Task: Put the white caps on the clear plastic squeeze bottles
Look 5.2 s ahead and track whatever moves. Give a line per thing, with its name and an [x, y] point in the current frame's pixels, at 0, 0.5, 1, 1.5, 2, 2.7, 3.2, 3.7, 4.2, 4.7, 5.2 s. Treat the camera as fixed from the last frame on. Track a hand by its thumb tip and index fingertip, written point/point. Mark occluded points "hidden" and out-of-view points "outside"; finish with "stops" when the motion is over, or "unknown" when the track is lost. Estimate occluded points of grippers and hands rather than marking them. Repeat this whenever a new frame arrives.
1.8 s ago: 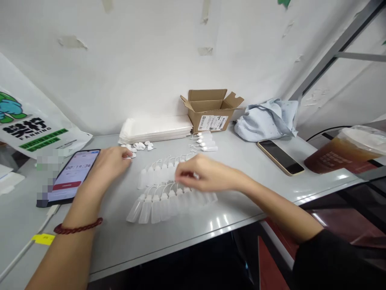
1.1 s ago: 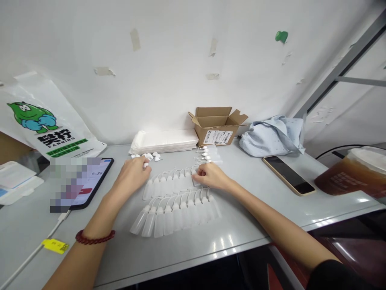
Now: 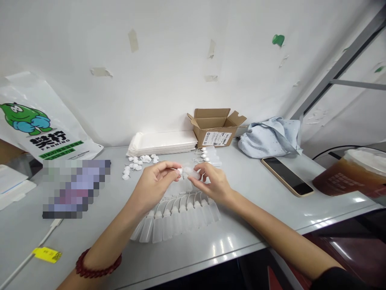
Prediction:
small white cap: [180, 171] [182, 171] [185, 174] [185, 176] [184, 177] [185, 175] stops
left hand: [180, 170]/[182, 168] [183, 169]/[177, 168] [186, 174]/[180, 171] [188, 173]/[186, 181] [190, 178]/[190, 174] [189, 175]/[189, 179] [189, 178]/[189, 179] [189, 175]/[186, 191] [189, 178]/[190, 180] [186, 169]/[186, 185] [190, 172]/[185, 191]

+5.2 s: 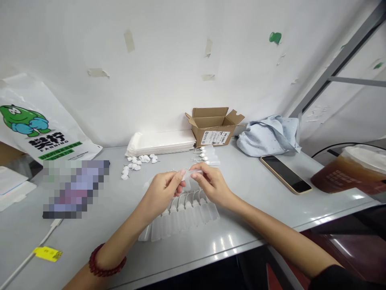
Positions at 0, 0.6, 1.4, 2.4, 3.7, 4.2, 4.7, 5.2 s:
clear plastic squeeze bottle: [193, 173] [192, 174] [218, 167] stops
small white cap: [183, 173] [184, 176] [211, 167] stops
clear plastic squeeze bottle: hidden hidden [187, 182] [187, 183] [188, 170] [186, 177] stops
small white cap: hidden hidden hidden hidden [170, 173] [177, 170] [180, 174] [179, 173]
left hand: [187, 171]/[182, 190] [186, 175]/[184, 183] [124, 169]/[127, 167] [137, 175]/[143, 174] [173, 174]/[171, 173] [180, 171]/[180, 168] [182, 177]/[181, 185] [181, 174]/[179, 171]
right hand: [191, 173]/[190, 175] [192, 168]/[194, 174] [219, 169]/[220, 165] [189, 185]/[185, 187] [189, 183]/[185, 182] [190, 190]/[187, 194] [196, 183]/[194, 186] [191, 176]/[194, 176]

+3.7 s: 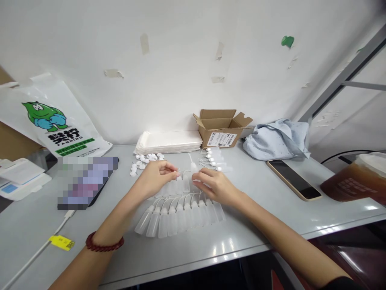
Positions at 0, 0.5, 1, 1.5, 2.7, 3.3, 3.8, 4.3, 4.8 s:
clear plastic squeeze bottle: [194, 170] [192, 177] [195, 178] stops
small white cap: [178, 172] [185, 169] [188, 174] [188, 172] [187, 173] [189, 175] stops
left hand: [181, 173]/[178, 172] [188, 171]/[188, 168] [190, 177]/[189, 184] [190, 173]/[187, 171] [191, 170]/[187, 186] [193, 174]/[193, 184] [193, 171]/[190, 188] [196, 177]/[195, 185] [193, 172]/[189, 190]
right hand: [196, 183]/[192, 181] [197, 190]/[194, 194] [203, 183]/[202, 186] [199, 176]/[202, 176] [200, 173]/[202, 176] [201, 168]/[202, 174] [195, 181]/[192, 176] [199, 177]/[193, 179] [196, 184]/[192, 176]

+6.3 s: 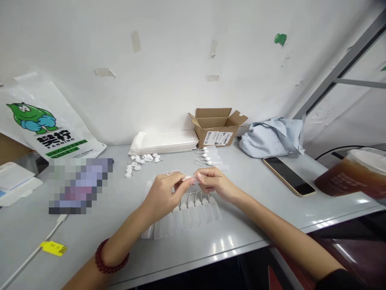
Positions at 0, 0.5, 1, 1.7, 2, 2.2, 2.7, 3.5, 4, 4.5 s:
clear plastic squeeze bottle: [195, 179] [217, 149] [212, 149] stops
small white cap: [187, 178] [209, 146] [205, 148] stops
clear plastic squeeze bottle: hidden [183, 184] [183, 184] [183, 184] [183, 184] [184, 184] [188, 174] [189, 172] [192, 168] [192, 169]
small white cap: hidden hidden hidden [162, 161] [162, 162] [165, 163] [168, 165] [175, 164] [170, 165] [173, 164]
left hand: [191, 179]/[186, 193] [151, 158]/[152, 162] [154, 164]/[161, 163] [160, 162]/[164, 168] [163, 162]/[163, 172] [165, 162]/[165, 170] [164, 162]/[163, 172] [175, 169]/[179, 166] [169, 166]/[172, 167] [176, 165]/[175, 161]
right hand: [196, 175]/[198, 187] [216, 150]/[212, 145] [217, 152]/[212, 144] [209, 157]/[204, 155] [190, 188]/[182, 184] [188, 190]/[182, 187] [190, 184]/[185, 183] [189, 182]/[186, 183] [192, 178]/[188, 178] [192, 178]/[189, 178]

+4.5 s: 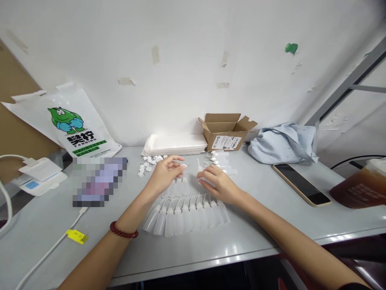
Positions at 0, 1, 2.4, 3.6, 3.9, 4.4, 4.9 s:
clear plastic squeeze bottle: [201, 172] [201, 175] [206, 178] [208, 180] [208, 180] [208, 180] [204, 174]
small white cap: [183, 166] [189, 167] [200, 177] [201, 179] [201, 179] [202, 180] [197, 174]
left hand: [187, 167]/[185, 163] [190, 164]/[190, 169] [200, 175]/[204, 184] [202, 176]/[203, 190] [204, 183]/[205, 186] [204, 179]/[202, 193] [201, 174]/[201, 183]
right hand: [201, 180]/[198, 180] [203, 185]/[199, 187] [211, 177]/[210, 178] [211, 176]/[211, 176] [210, 176]/[211, 176] [209, 175]/[211, 176] [206, 171]/[206, 172]

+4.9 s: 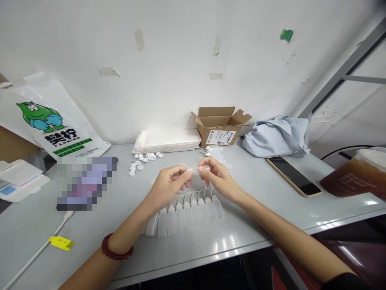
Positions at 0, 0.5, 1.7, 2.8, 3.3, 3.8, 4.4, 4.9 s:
clear plastic squeeze bottle: [198, 170] [200, 170] [199, 172] [199, 174] [199, 168] [217, 149] stops
small white cap: [190, 171] [191, 171] [192, 174] [192, 176] [192, 169] [209, 148] stops
left hand: [194, 171]/[195, 180] [192, 169]/[192, 184] [193, 174]/[193, 188] [195, 173]/[193, 190] [192, 171]/[188, 184] [137, 163]/[140, 158] [137, 170]/[144, 164] [145, 172]/[150, 173]
right hand: [199, 168]/[200, 168] [199, 171]/[197, 170] [202, 169]/[199, 175] [202, 170]/[198, 169] [205, 161]/[201, 164] [221, 151]/[221, 148] [207, 161]/[203, 155] [187, 190]/[177, 189]

